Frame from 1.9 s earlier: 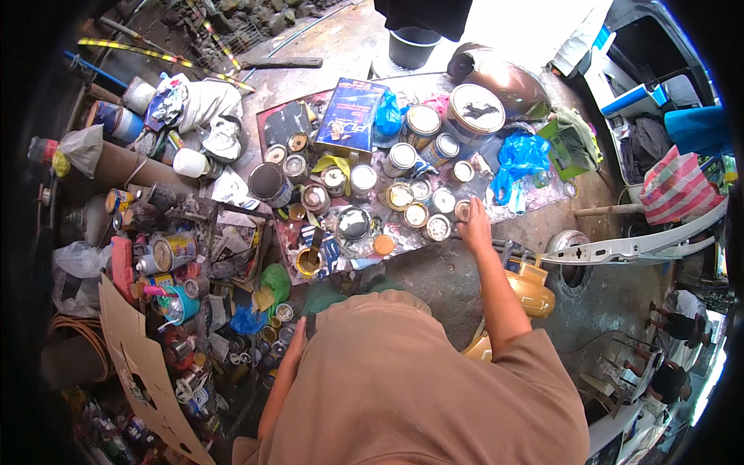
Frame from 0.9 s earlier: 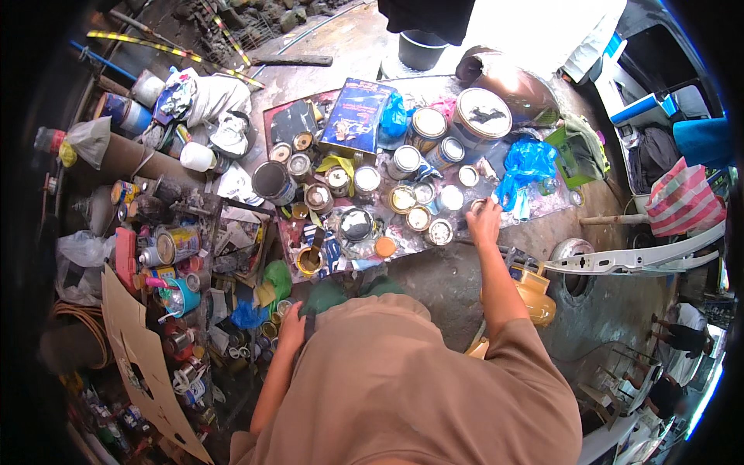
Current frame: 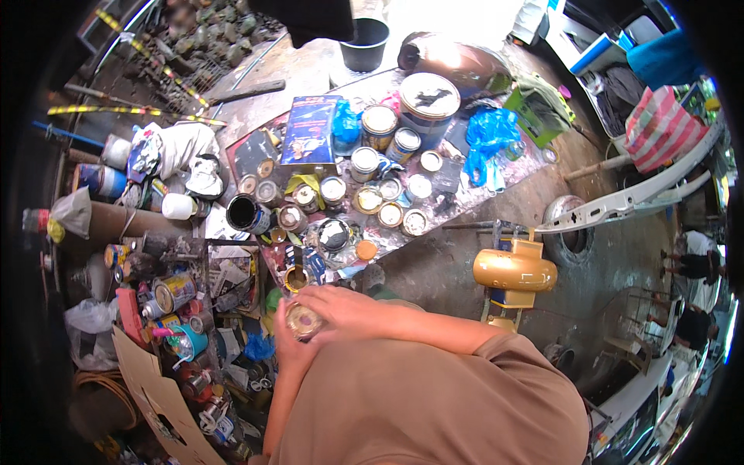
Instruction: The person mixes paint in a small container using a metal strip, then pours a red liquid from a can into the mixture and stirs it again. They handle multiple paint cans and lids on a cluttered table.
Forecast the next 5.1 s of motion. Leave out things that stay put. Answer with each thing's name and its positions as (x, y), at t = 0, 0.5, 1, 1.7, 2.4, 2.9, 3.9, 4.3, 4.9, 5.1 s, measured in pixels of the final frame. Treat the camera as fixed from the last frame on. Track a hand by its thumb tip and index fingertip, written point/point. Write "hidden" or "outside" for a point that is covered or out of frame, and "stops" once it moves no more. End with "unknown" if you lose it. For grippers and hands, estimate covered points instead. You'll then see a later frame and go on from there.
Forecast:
small ribbed tin can with tan-stained lid: (305, 321) (268, 366) (286, 371) (260, 309) (259, 280) (281, 294) (201, 337) (207, 334) (235, 317) (260, 289)
metal stirring strip: (299, 262) (299, 262) (304, 255) (288, 269) (308, 269) (324, 319) (341, 310) (334, 314) (335, 314) (369, 319)
left hand: (327, 333)/(280, 299) (285, 364)/(248, 361) (302, 368)/(264, 374) (279, 313)/(242, 299) (271, 294)/(250, 264) (293, 304)/(272, 280) (170, 352)/(189, 303) (194, 344)/(190, 313) (248, 331)/(220, 298) (265, 305)/(246, 266)
right hand: (322, 339)/(299, 296) (366, 309)/(358, 286) (311, 249)/(315, 236) (287, 259)/(289, 254) (335, 242)/(334, 242) (313, 283)/(316, 287) (346, 307)/(348, 308) (337, 311)/(341, 311) (338, 314)/(342, 309) (370, 316)/(372, 317)

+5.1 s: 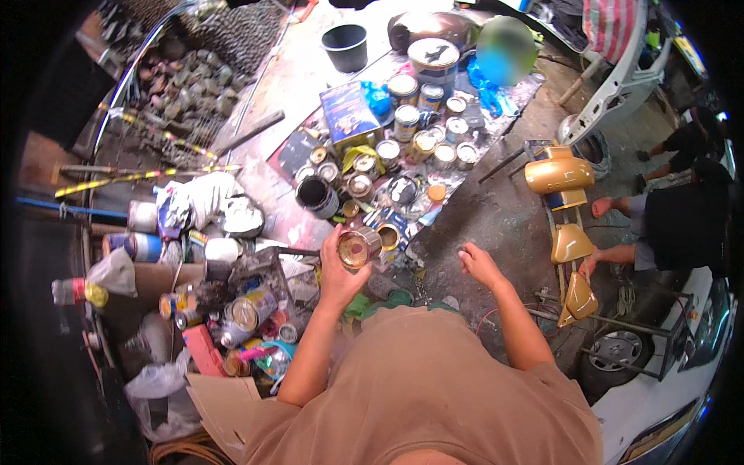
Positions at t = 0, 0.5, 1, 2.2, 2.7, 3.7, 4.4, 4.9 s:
small ribbed tin can with tan-stained lid: (358, 246) (489, 142) (469, 139) hidden hidden hidden hidden hidden
metal stirring strip: (463, 252) (495, 295) (515, 275) hidden hidden hidden hidden hidden
stack of cardboard sheets with cut-out: (221, 413) (221, 413) (221, 413) (289, 460) outside (122, 433) (217, 390) (228, 388)
left hand: (367, 264)/(338, 228) (486, 157)/(487, 127) (473, 148)/(470, 138) outside outside outside (239, 425)/(242, 422) (374, 394)/(375, 386)
right hand: (461, 253)/(463, 256) (497, 281)/(495, 283) (515, 261)/(512, 264) (457, 230)/(454, 224) (453, 255)/(451, 249) (455, 249)/(453, 243) (452, 234)/(453, 234) (442, 245)/(441, 241)

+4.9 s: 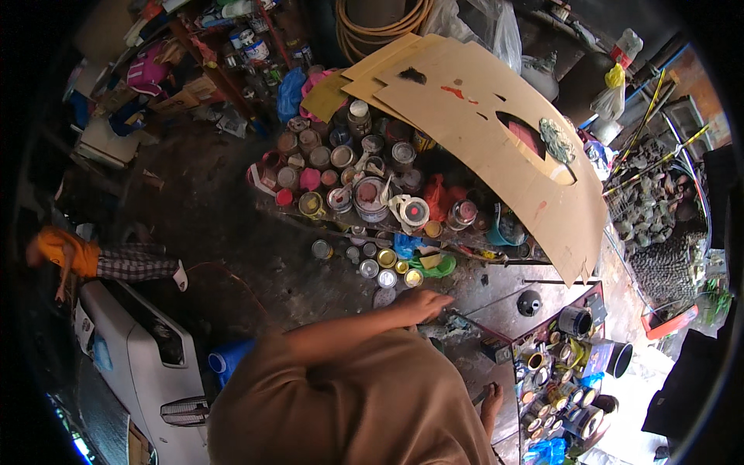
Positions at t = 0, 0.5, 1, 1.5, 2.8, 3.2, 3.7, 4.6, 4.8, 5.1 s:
metal stirring strip: hidden hidden hidden hidden (391, 288) (345, 226) (427, 285) (536, 359) (538, 366) (547, 369)
small silver can of red paint: (339, 200) (339, 200) (340, 200) (342, 204) (335, 215) (330, 237) (332, 290) (456, 321) (478, 334) (487, 358)
round red-stained can lid: (339, 198) (339, 198) (340, 198) (343, 202) (334, 215) (327, 236) (331, 291) (453, 320) (475, 333) (484, 358)
crumpled paint-stained paper scrap: hidden hidden hidden hidden (330, 204) (328, 216) (332, 276) (460, 298) (481, 312) (497, 336)
left hand: (446, 304)/(445, 304) (332, 305)/(313, 280) (344, 217)/(334, 188) (351, 216)/(334, 195) (347, 224)/(325, 198) (335, 248)/(319, 218) (330, 305)/(324, 273) (440, 330)/(452, 300) (459, 342)/(474, 314) (465, 364)/(490, 342)
right hand: (491, 387)/(490, 385) (483, 385)/(481, 383) (482, 387)/(482, 386) (492, 373)/(493, 373) (387, 288)/(387, 282) (345, 236)/(343, 230) (361, 245)/(360, 238) (546, 361)/(544, 359) (538, 367)/(539, 369) (515, 362)/(524, 348)

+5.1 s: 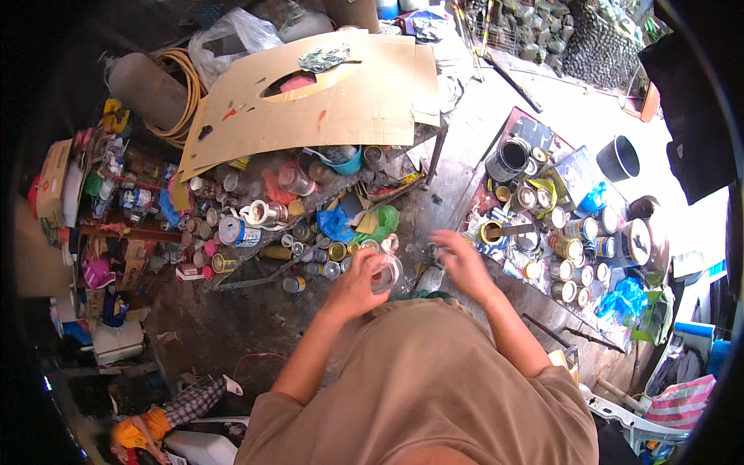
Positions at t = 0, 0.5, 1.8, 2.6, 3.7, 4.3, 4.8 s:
small silver can of red paint: (382, 273) (330, 285) (252, 278) (391, 239) (421, 248) (412, 257) (403, 292)
round red-stained can lid: (380, 276) (329, 285) (250, 279) (384, 239) (416, 249) (406, 258) (401, 293)
crumpled paint-stained paper scrap: (389, 245) (403, 266) hidden hidden hidden hidden hidden
left hand: (385, 292)/(381, 256) (349, 295)/(331, 265) (285, 292)/(251, 273) (381, 257)/(361, 218) (411, 268)/(380, 235) (407, 276)/(377, 245) (412, 306)/(381, 281)
right hand: (445, 253)/(443, 233) (415, 254)/(411, 251) (295, 252)/(291, 243) (470, 300)/(472, 304) (544, 257)/(566, 233) (525, 270)/(529, 267) (528, 268)/(528, 255)

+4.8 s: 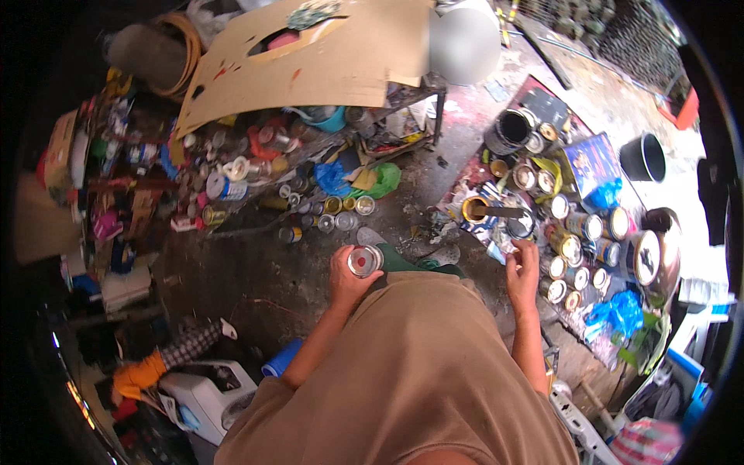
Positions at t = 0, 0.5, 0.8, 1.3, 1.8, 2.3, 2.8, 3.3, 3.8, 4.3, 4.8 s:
metal stirring strip: (499, 212) (499, 212) (499, 212) (499, 212) (499, 212) (499, 212) (498, 208) (499, 217) (510, 254) (522, 301) (525, 299)
open yellow can of gold paint: (475, 209) (475, 209) (475, 209) (475, 209) (475, 209) (475, 209) (475, 209) (476, 211) (498, 202) (552, 225) (553, 226)
small silver can of red paint: (365, 260) (355, 274) (354, 267) (393, 206) (488, 169) (480, 177) stops
round red-stained can lid: (363, 262) (351, 276) (351, 268) (391, 206) (488, 168) (481, 176) stops
left hand: (381, 274)/(351, 245) (373, 285)/(340, 264) (371, 277)/(340, 254) (398, 225)/(381, 188) (473, 185)/(488, 155) (466, 187)/(485, 163) (453, 180)/(480, 156) (455, 227)/(476, 190) (481, 214)/(498, 181) (531, 233)/(551, 206) (533, 233)/(552, 208)
right hand: (512, 258)/(514, 244) (500, 252)/(499, 236) (497, 268)/(497, 255) (500, 287)/(505, 275) (494, 233)/(505, 231) (488, 211)/(490, 214) (499, 213)/(502, 211) (517, 221)/(514, 223) (542, 263)/(540, 262) (551, 299)/(548, 298) (549, 279)/(543, 280)

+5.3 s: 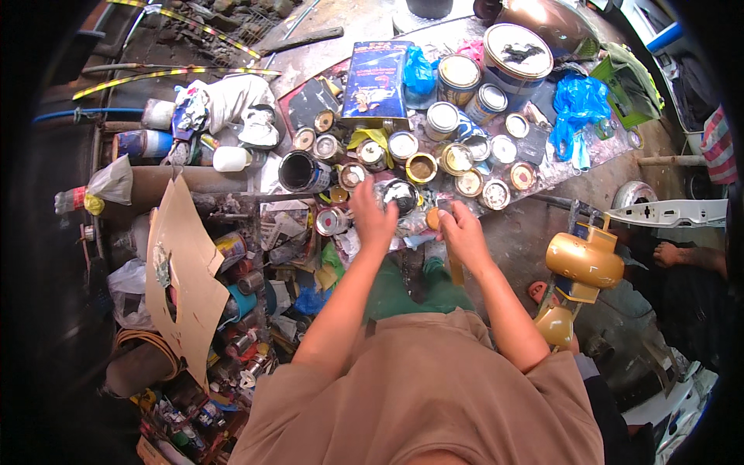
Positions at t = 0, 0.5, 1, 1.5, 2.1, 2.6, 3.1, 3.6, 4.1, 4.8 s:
metal stirring strip: (451, 250) (388, 258) (386, 295) (384, 296) (388, 288) (362, 254) (376, 251) (420, 287) (464, 288) (501, 266)
small silver can of red paint: (331, 221) (338, 227) (351, 250) (352, 249) (353, 251) (346, 249) (350, 250) (350, 250) (350, 250) hidden
round red-stained can lid: (329, 221) (337, 227) (350, 251) (352, 249) (353, 251) (344, 247) (334, 240) (340, 214) (353, 199) hidden
left hand: (387, 205)/(366, 177) (341, 243)/(334, 212) (356, 262)/(344, 234) (357, 260)/(349, 236) (356, 260)/(347, 235) (351, 255)/(340, 230) (325, 238)/(327, 238) (336, 211)/(338, 212) (367, 198)/(358, 183) (509, 134)/(513, 112)
right hand: (439, 214)/(443, 221) (365, 233)/(372, 234) (367, 262)/(370, 260) (369, 254)/(373, 255) (365, 256)/(368, 257) (362, 257)/(366, 250) (372, 260)/(377, 255) (413, 288)/(420, 278) (470, 273)/(469, 266) (512, 242)/(508, 237)

